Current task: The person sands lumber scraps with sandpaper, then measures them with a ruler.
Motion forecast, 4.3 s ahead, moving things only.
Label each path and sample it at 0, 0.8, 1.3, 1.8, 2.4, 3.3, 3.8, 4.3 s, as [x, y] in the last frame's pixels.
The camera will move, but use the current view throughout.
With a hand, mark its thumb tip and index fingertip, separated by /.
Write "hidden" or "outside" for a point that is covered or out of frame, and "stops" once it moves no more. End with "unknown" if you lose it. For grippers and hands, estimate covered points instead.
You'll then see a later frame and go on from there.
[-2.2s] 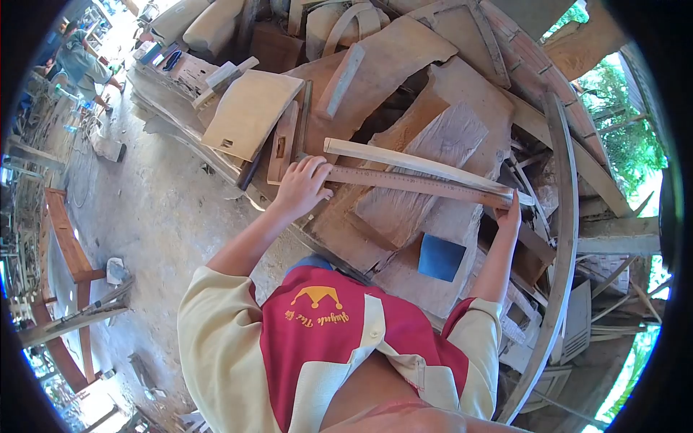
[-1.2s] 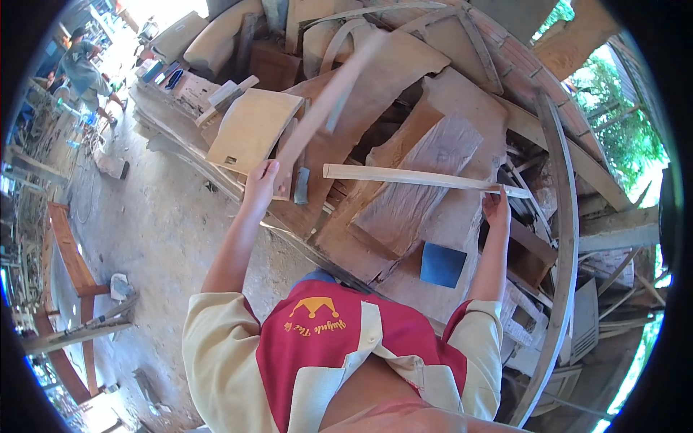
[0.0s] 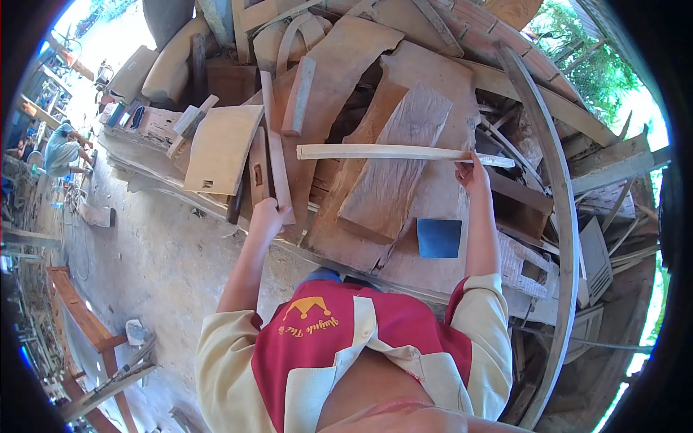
long pale wood strip: [409, 153] [369, 117] [251, 135] [372, 156] [377, 175] stops
left hand: [290, 206]/[280, 214] [336, 114]/[345, 118] [178, 102]/[208, 79] [423, 200]/[400, 181] [414, 206]/[404, 185] [261, 224]/[252, 226] [241, 214]/[225, 210] [282, 221]/[284, 221]
right hand: [473, 150]/[467, 156] [453, 129]/[444, 130] [452, 282]/[431, 269] [500, 313]/[493, 303] [493, 286]/[485, 276] [323, 240]/[315, 233] [318, 241]/[311, 238] [288, 223]/[291, 224]

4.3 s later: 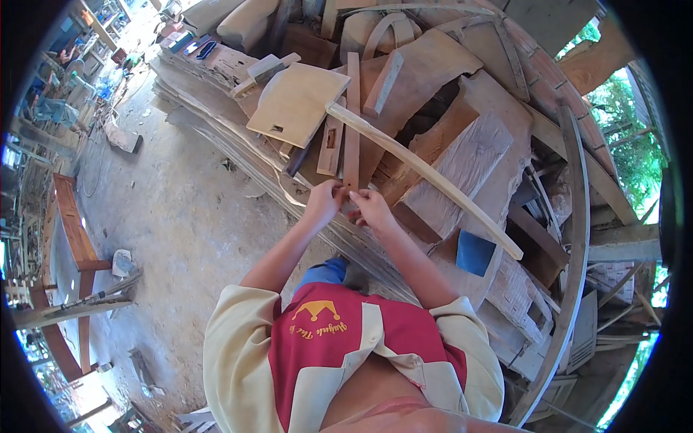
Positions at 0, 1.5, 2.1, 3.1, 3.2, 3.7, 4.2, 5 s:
long pale wood strip: [430, 173] [430, 173] [430, 173] [430, 173] [430, 173] [430, 173] [429, 188] [398, 147]
narrow hand saw: hidden [336, 171] [310, 214] [499, 198] [491, 193] [515, 212] [516, 244] [512, 211]
left hand: [344, 189]/[344, 190] [336, 192]/[329, 192] [261, 256]/[264, 257] [445, 249]/[451, 238] [449, 253]/[457, 242] [463, 204]/[463, 196] [493, 228]/[497, 209] [473, 194]/[481, 178]
right hand: [352, 191]/[350, 195] [377, 182]/[371, 185] [373, 199]/[368, 203] [455, 239]/[455, 226] [464, 242]/[460, 233] [487, 243]/[486, 236] [493, 272]/[487, 270] [493, 252]/[488, 255]

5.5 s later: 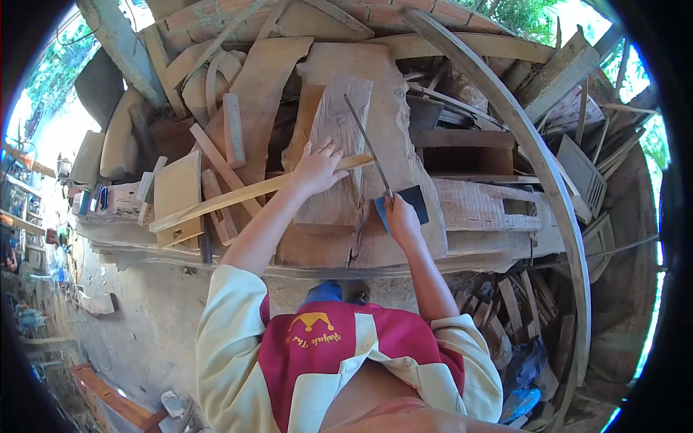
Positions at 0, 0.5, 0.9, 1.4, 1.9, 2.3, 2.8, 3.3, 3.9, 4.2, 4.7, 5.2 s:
long pale wood strip: [263, 187] [265, 187] [263, 186] [263, 184] [264, 186] [264, 187] [264, 188] [265, 194] [266, 186] [278, 177] stops
narrow hand saw: [372, 155] [372, 149] [370, 140] [389, 202] [370, 142] [384, 196] [383, 194] [376, 160] [381, 195] [396, 208] [394, 162] [394, 155]
left hand: [344, 172]/[340, 148] [360, 165]/[353, 149] [360, 164]/[356, 148] [358, 164]/[354, 149] [361, 164]/[352, 151] [359, 164]/[353, 151] [358, 163]/[352, 150] [361, 174]/[361, 156] [360, 176]/[357, 158] [377, 178]/[374, 157] stops
right hand: [387, 198]/[391, 205] [380, 193]/[386, 197] [379, 186]/[383, 189] [398, 255]/[403, 256] [377, 191]/[381, 194] [390, 250]/[395, 253] [389, 248]/[394, 251] [380, 202]/[385, 207] [380, 240]/[384, 245] [394, 255]/[397, 261] [388, 201]/[390, 207] [385, 193]/[387, 203]

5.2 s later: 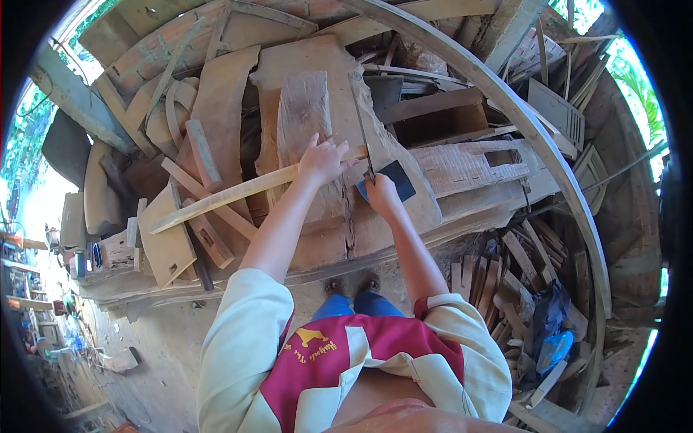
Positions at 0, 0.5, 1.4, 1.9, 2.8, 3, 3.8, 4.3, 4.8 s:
left hand: [356, 161]/[343, 143] [356, 161]/[340, 150] [372, 162]/[370, 153] [371, 174]/[362, 178] [373, 173]/[369, 177] [372, 174]/[368, 178] [364, 195]/[363, 198] [377, 187]/[375, 193] [377, 189]/[363, 183]
right hand: [364, 176]/[369, 185] [369, 176]/[375, 167] [375, 174]/[373, 172] [377, 174]/[370, 172] [378, 160]/[377, 168] [369, 157]/[369, 174] [369, 155]/[365, 177] stops

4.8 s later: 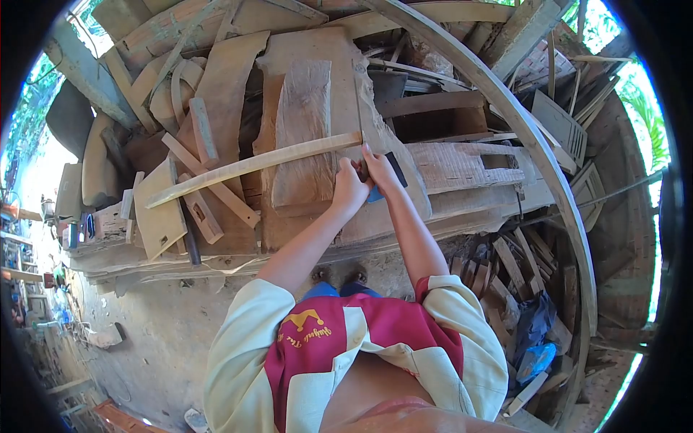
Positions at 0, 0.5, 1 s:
left hand: [369, 177]/[356, 170] [351, 153]/[339, 148] [348, 142]/[340, 125]

